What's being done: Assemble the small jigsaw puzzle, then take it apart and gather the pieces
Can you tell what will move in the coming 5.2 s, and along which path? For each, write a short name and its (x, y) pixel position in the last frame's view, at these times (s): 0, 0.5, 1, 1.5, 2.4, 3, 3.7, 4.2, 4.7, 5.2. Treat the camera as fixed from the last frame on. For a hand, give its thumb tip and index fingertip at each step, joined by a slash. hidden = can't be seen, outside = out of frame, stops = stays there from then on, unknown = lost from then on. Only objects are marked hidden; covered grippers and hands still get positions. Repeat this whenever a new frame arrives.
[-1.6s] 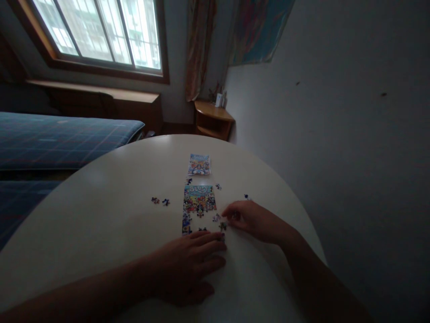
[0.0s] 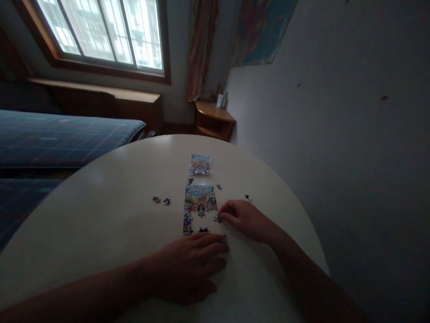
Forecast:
dark multicolored puzzle piece: (220, 219) (232, 212) hidden hidden hidden hidden hidden hidden hidden (233, 210)
left hand: (217, 292)/(228, 268) (216, 283)/(225, 259) (215, 282)/(225, 259) (215, 283)/(224, 259) (215, 288)/(224, 258) (216, 289)/(226, 257) (216, 289)/(227, 258) (216, 288)/(226, 258) stops
right hand: (222, 216)/(218, 217) (232, 207)/(230, 208) (224, 221)/(220, 221) (225, 223)/(224, 225) (224, 225)/(223, 227) (224, 223)/(223, 225) (222, 224)/(220, 224) (224, 224)/(219, 226) (229, 220)/(224, 220) (235, 216)/(230, 209)

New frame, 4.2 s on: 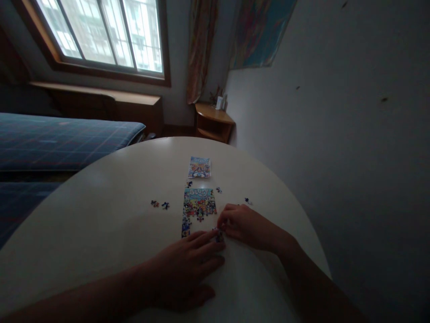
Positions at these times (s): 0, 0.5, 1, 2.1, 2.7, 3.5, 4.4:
dark multicolored puzzle piece: hidden hidden (233, 214) (232, 214) (218, 219) (217, 224) (217, 223)
right hand: (224, 229)/(219, 231) (228, 224)/(223, 225) (235, 221)/(230, 213) (233, 219)/(230, 214) (220, 218)/(215, 215) (217, 224)/(216, 224) (220, 223)/(217, 222)

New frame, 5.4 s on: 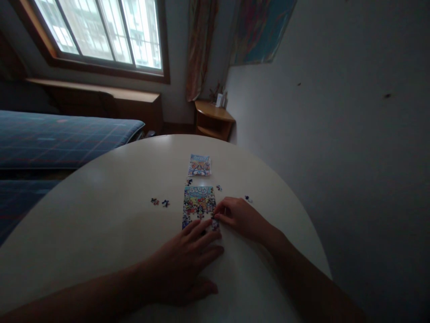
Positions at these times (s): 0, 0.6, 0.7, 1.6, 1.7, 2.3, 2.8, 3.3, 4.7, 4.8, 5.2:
navy and white puzzle piece: (188, 183) (188, 183) (188, 183) (188, 183) (188, 183) (188, 183) (188, 183) (188, 183) (180, 182) (174, 185) (169, 188)
left hand: (216, 292)/(226, 253) (215, 293)/(226, 248) (215, 293)/(227, 248) (189, 235)/(201, 205) (190, 235)/(201, 206) (197, 233)/(198, 233) (192, 220)/(196, 218) (190, 211)/(193, 208) (176, 193)/(183, 182) (171, 191)/(177, 184) (166, 188)/(170, 185)
right hand: (217, 217)/(216, 216) (217, 214)/(214, 212) (217, 214)/(215, 214) (228, 208)/(230, 184) (225, 212)/(227, 187) (243, 215)/(237, 197) (251, 201)/(249, 196) (250, 200)/(248, 198) (243, 196)/(241, 192) stops

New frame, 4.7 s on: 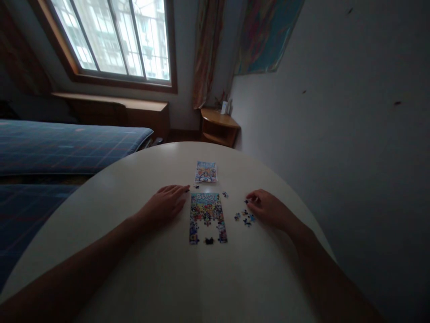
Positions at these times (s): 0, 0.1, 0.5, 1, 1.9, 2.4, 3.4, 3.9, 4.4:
navy and white puzzle piece: (187, 189) (182, 192) (177, 195) (171, 199) (207, 224) (213, 232) (204, 240) (201, 240) (198, 241)
left hand: (183, 200)/(190, 189) (179, 198)/(184, 191) (174, 195)/(178, 192) (171, 197)/(168, 198) (205, 225)/(202, 219) (202, 237)/(206, 238) (194, 238)/(201, 238) (196, 238)/(201, 239) (189, 244)/(192, 247)
right hand: (250, 204)/(247, 200) (250, 204)/(247, 200) (249, 204)/(247, 201) (250, 205)/(247, 201) (211, 230)/(206, 221) (216, 233)/(211, 227) (212, 244)/(212, 245) (213, 243)/(211, 245) (209, 246)/(205, 244)

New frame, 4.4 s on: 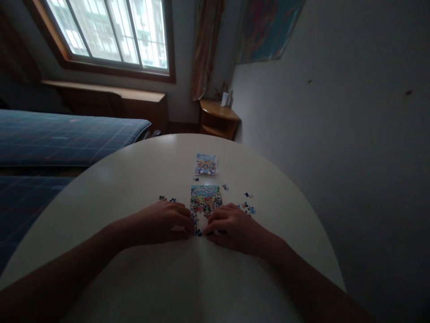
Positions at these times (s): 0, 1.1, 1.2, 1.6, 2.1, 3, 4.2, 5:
dark blue edge puzzle piece: (245, 205) (245, 205) (245, 205) (245, 205) (246, 207) (241, 208) (214, 228) (219, 231)
left hand: (189, 235)/(192, 238) (195, 242)/(201, 243) (194, 243)/(201, 245) (196, 245)/(205, 244) (197, 246)/(205, 243) (196, 248)/(204, 245) (198, 248)/(211, 238) (209, 263)/(220, 235)
right hand: (210, 237)/(205, 235) (226, 219)/(224, 218) (241, 202)/(240, 203) (245, 205)/(243, 202) (245, 208)/(246, 207) (241, 211)/(242, 210) (218, 229)/(217, 227) (226, 234)/(223, 232)

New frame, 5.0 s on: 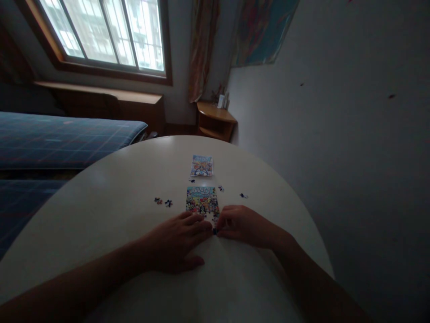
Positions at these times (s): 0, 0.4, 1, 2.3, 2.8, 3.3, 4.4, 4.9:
bright blue puzzle piece: hidden hidden (247, 210) (247, 210) (243, 210) (209, 220) (201, 217) (202, 225)
left hand: (203, 263)/(215, 235) (206, 262)/(217, 236) (173, 201)/(174, 199) (166, 203)/(169, 203) (170, 203)/(173, 202) (192, 244)/(201, 243) (196, 216)/(196, 218) (198, 220)/(198, 224)
right hand: (221, 235)/(218, 232) (233, 212)/(232, 212) (247, 211)/(247, 209) (249, 214)/(248, 210) (244, 215)/(244, 212) (214, 220)/(208, 217) (203, 217)/(204, 218) (210, 230)/(211, 224)

